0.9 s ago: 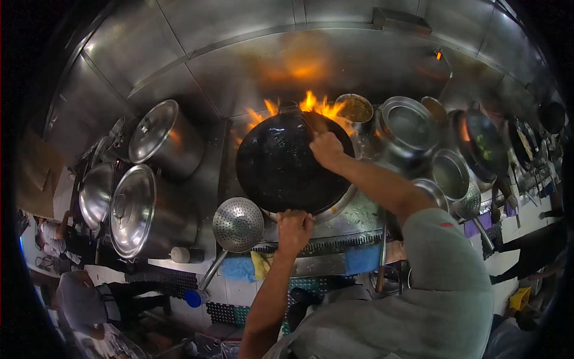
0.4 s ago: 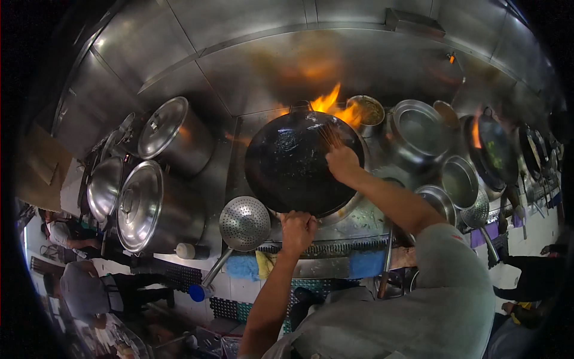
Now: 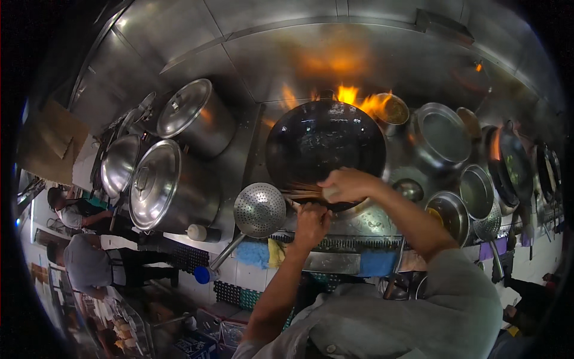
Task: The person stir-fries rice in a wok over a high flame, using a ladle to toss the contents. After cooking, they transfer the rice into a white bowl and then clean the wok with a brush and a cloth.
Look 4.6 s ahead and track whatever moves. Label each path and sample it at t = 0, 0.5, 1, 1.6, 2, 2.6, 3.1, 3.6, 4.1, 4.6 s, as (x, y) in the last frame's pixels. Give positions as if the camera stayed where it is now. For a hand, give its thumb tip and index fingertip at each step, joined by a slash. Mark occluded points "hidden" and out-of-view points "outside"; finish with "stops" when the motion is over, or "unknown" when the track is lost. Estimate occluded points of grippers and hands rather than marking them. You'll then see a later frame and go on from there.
black wok: (326, 154) (318, 155) (313, 159) (318, 170) (337, 167) (327, 160) (327, 149) stops
bamboo wok brush: (311, 192) (332, 175) (324, 184) (376, 246) (378, 261) (386, 231) (381, 236) stops
long-handled steel ladle: (401, 242) (401, 242) (401, 242) (401, 242) (401, 242) (401, 242) (405, 231) (459, 175) (461, 187) (443, 140)
left hand: (328, 214)/(325, 217) (305, 217)/(309, 212) (289, 204)/(295, 212) (306, 225)/(315, 233) (345, 245)/(348, 250) (309, 212)/(317, 220) (335, 226)/(339, 220) (348, 275)/(349, 271) (335, 232)/(335, 229) (328, 265)/(329, 261)
right hand: (331, 193)/(323, 179) (336, 189)/(337, 186) (348, 194)/(342, 179) (378, 252)/(381, 239) (378, 256)/(371, 253) (367, 254)/(385, 237) (395, 265)/(401, 264) (447, 192)/(451, 191) (456, 209)/(454, 212) (444, 145)/(442, 147)

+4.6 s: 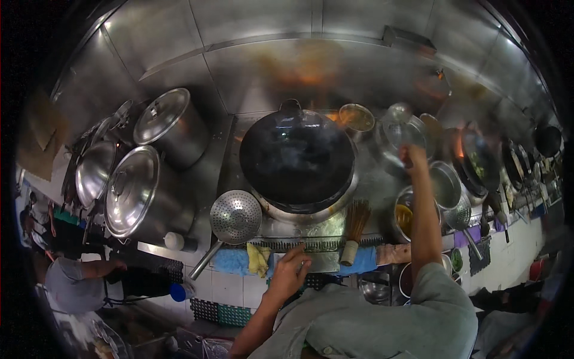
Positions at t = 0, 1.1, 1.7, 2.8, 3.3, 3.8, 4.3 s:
black wok: (296, 157) (296, 157) (296, 157) (303, 152) (282, 165) (300, 159) (303, 158)
long-handled steel ladle: (404, 139) (423, 180) (310, 189) (362, 197) (373, 191) (380, 227) (379, 236)
left hand: (309, 263)/(309, 259) (312, 248)/(314, 248) (288, 213)/(296, 211) (296, 232)/(295, 233) (281, 221)/(287, 227) (286, 202)/(294, 205) (304, 211)/(309, 218)
right hand: (406, 144)/(403, 145) (449, 198)/(438, 197) (340, 212)/(334, 206) (381, 241)/(386, 220) (370, 239)/(382, 221) (367, 266)/(375, 250) (375, 301)/(389, 293)

